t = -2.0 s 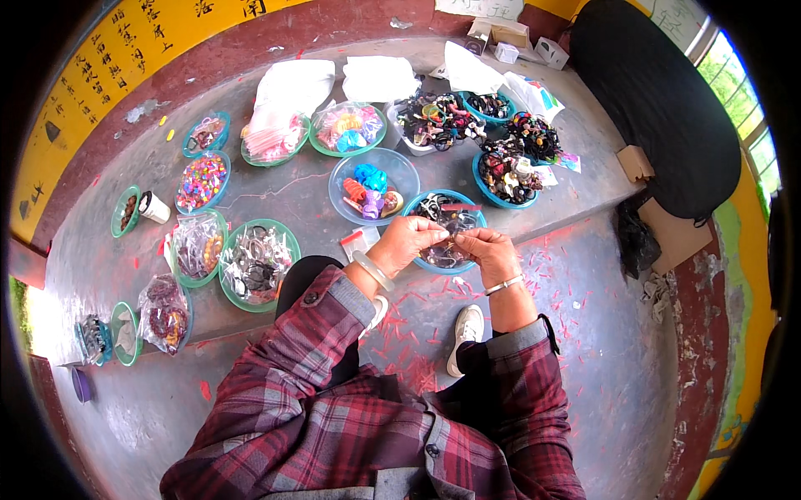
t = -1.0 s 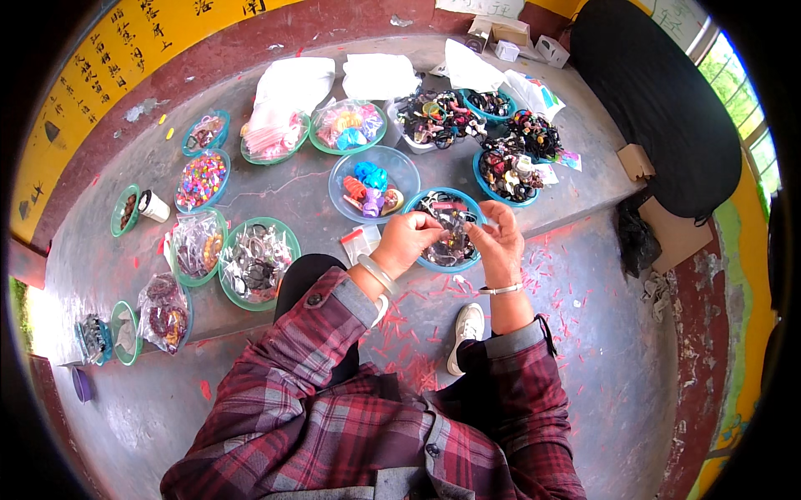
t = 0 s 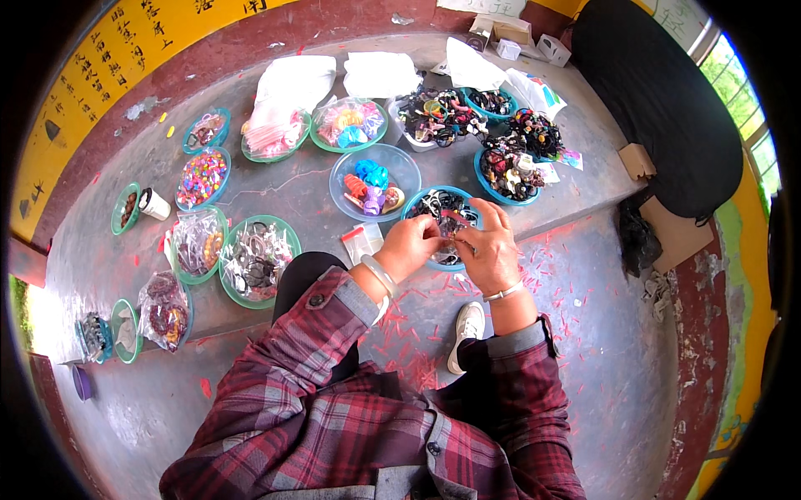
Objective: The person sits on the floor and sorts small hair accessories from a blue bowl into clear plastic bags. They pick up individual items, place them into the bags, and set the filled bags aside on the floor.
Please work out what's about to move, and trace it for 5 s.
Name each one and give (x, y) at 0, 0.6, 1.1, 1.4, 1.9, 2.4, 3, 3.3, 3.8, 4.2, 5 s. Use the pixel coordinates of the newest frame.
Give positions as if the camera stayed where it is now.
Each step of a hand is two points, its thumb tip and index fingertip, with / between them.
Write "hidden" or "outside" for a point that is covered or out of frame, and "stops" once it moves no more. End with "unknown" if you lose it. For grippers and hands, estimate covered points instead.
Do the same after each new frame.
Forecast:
small clear plastic bag: (451, 231) (449, 233) (455, 239) (452, 250) (450, 246) (447, 241) (428, 232) (431, 200) (422, 192) (427, 195) (429, 195)
red adhesive backing strip: (453, 216) (454, 220) hidden hidden hidden hidden hidden (422, 184) (416, 175) (423, 178) (427, 177)
left hand: (445, 242)/(437, 241) (442, 242)/(438, 241) (448, 253)/(445, 250) (443, 253)/(449, 248) (446, 245)/(453, 233) (448, 236)/(452, 230) (428, 216)/(432, 221) (420, 191)/(420, 198) (413, 184)/(420, 187) (419, 187)/(425, 191) (423, 186)/(431, 193)
right hand: (463, 241)/(463, 235) (460, 243)/(459, 238) (463, 238)/(464, 232) (461, 252)/(459, 250) (463, 251)/(460, 245) (459, 248)/(449, 227) (447, 245)/(432, 212) (491, 203)/(488, 189) (443, 230)/(436, 220) (443, 237)/(443, 233) (446, 225)/(445, 223)

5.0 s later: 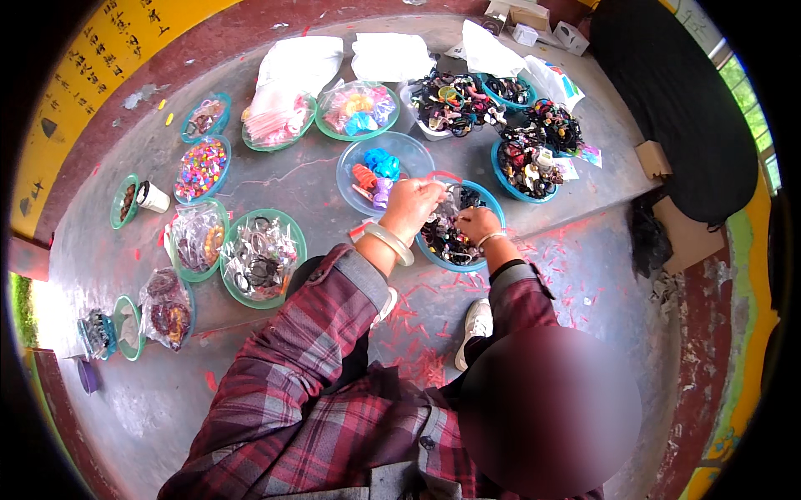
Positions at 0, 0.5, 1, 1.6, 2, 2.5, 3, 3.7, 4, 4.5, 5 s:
small clear plastic bag: (446, 195) (450, 197) (464, 220) (465, 236) (468, 240) (472, 241) (477, 247) (474, 254) (474, 256) (468, 260) (470, 243)
black hair tie with charm: (458, 226) (503, 218) (514, 236) (490, 225) (490, 230) (481, 231) (483, 238) (489, 246) (485, 256) (486, 272) (487, 241)
red adhesive backing strip: (444, 175) (448, 174) (464, 201) (462, 224) (466, 227) hidden hidden hidden hidden hidden hidden
left hand: (440, 184)/(447, 192) (442, 184)/(448, 190) (460, 213)/(460, 219) (468, 232)/(466, 238) (471, 229)/(476, 237) (468, 231)/(472, 232) (473, 236)/(481, 231) (479, 237)/(476, 242) (476, 241)/(479, 248) (476, 241)/(485, 247) (469, 217)/(475, 224)
right hand: (460, 222)/(459, 219) (514, 204)/(513, 201) (521, 221)/(512, 219) (493, 230)/(493, 220) (493, 234)/(492, 224) (496, 239)/(487, 235) (495, 242)/(489, 238) (494, 245)/(494, 235) (494, 242)/(490, 244) (492, 260)/(483, 259) (486, 254)/(491, 225)

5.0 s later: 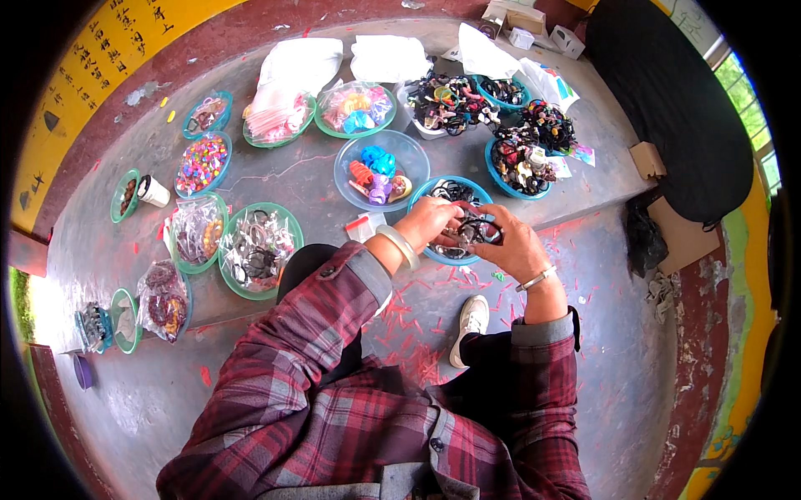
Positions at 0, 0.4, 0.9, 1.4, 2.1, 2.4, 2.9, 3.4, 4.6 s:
black hair tie with charm: (479, 231) (483, 230) (467, 248) (472, 241) (472, 244) (470, 247) (467, 243) (465, 239) (471, 234)
left hand: (462, 208)/(468, 216) (467, 219)/(473, 226) (476, 224)/(478, 242) (471, 225)/(474, 237) (472, 227)/(472, 243) (473, 227)/(477, 238) (471, 215)/(479, 230) (470, 212)/(480, 223) (462, 200)/(478, 202)
right hand: (478, 243)/(484, 216) (488, 232)/(487, 220) (481, 237)/(480, 234) (489, 234)/(485, 220) (489, 230)/(484, 225) (488, 232)/(484, 231) (485, 227)/(476, 219) (485, 228)/(473, 209) (480, 220)/(482, 212)

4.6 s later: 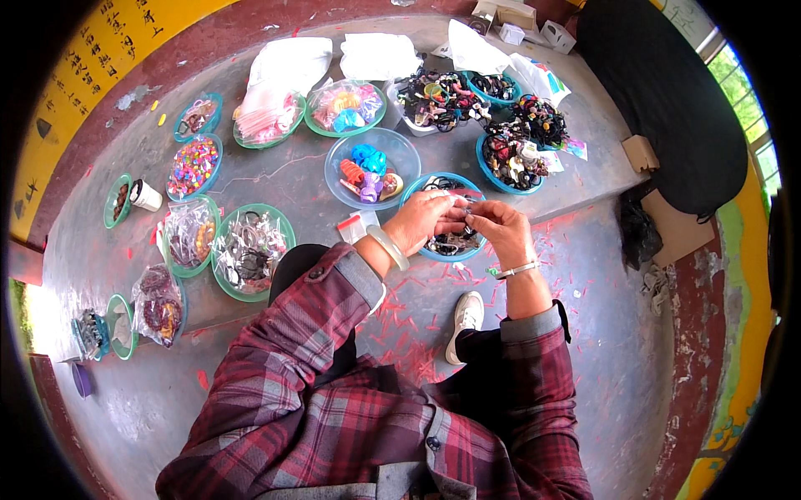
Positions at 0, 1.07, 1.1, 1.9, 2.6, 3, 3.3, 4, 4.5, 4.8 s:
left hand: (452, 196)/(468, 198) (453, 195)/(465, 199) (453, 194)/(465, 199) (459, 207)/(469, 209) (466, 218)/(470, 213) (462, 226)/(469, 221) (463, 234)/(466, 229) (463, 236)/(462, 235) (463, 230)/(463, 230) (464, 220)/(463, 223)
right hand: (471, 216)/(473, 208) (483, 201)/(477, 205) (483, 201)/(476, 206) (479, 215)/(481, 209) (478, 219)/(478, 212) (470, 223)/(475, 220) (472, 230)/(473, 232) (470, 231)/(471, 234) (470, 227)/(472, 231) (475, 222)/(472, 216)

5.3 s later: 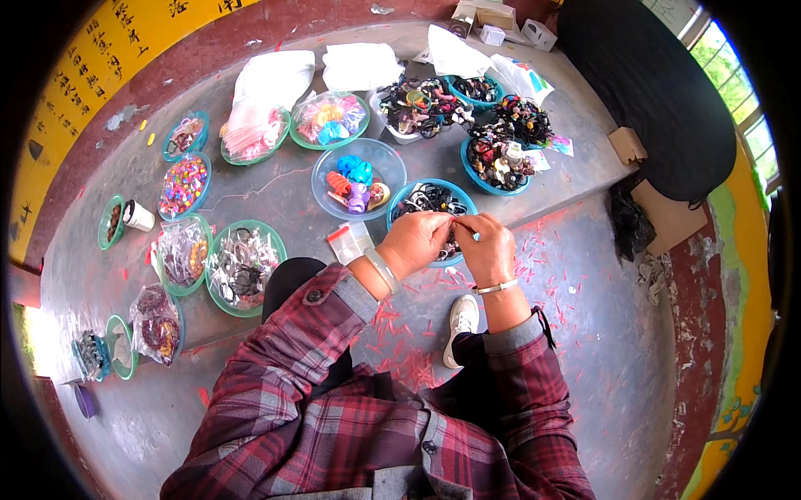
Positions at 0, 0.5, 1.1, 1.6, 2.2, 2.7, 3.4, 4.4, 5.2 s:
red adhesive backing strip: (453, 219) (454, 218) (454, 217) (456, 219) (458, 221) (480, 220) (535, 253) hidden hidden
left hand: (452, 225)/(453, 221) (449, 234)/(456, 221) (447, 223)/(452, 218) (449, 231)/(455, 227) (453, 229)/(457, 223) (444, 214)/(454, 218) (443, 211)/(450, 215) (449, 217)/(456, 222) (451, 219)/(458, 225)
right hand: (461, 225)/(461, 220) (461, 227)/(461, 225) (465, 225)/(466, 221) (461, 227)/(462, 222) (465, 228)/(466, 223) (499, 215)/(496, 211) (543, 248)/(541, 249) (557, 257)/(556, 252) (558, 245)/(563, 250)

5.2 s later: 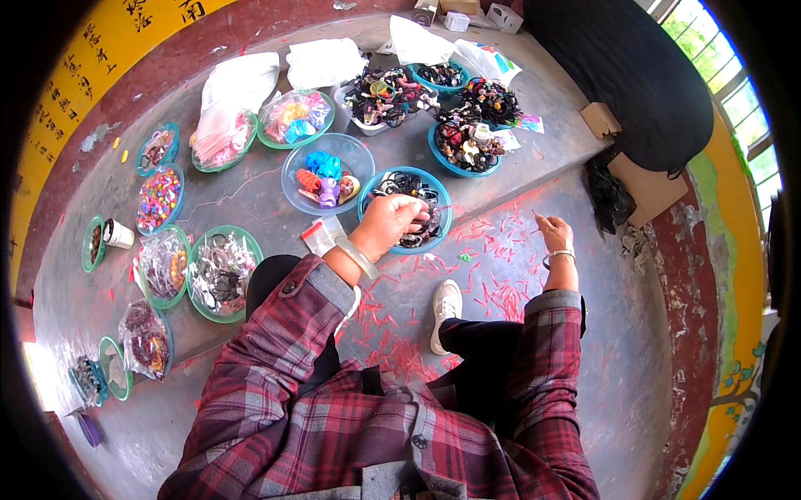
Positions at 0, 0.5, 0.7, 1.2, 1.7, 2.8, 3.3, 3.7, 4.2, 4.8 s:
right hand: (535, 222)/(540, 227) (532, 226)/(543, 214) (544, 239)/(545, 242) (549, 201)/(532, 200) (444, 215)/(443, 209) (453, 214)/(446, 207) (451, 216)/(442, 211) (450, 212)/(449, 198) (449, 218)/(450, 217) (454, 214)/(452, 211)

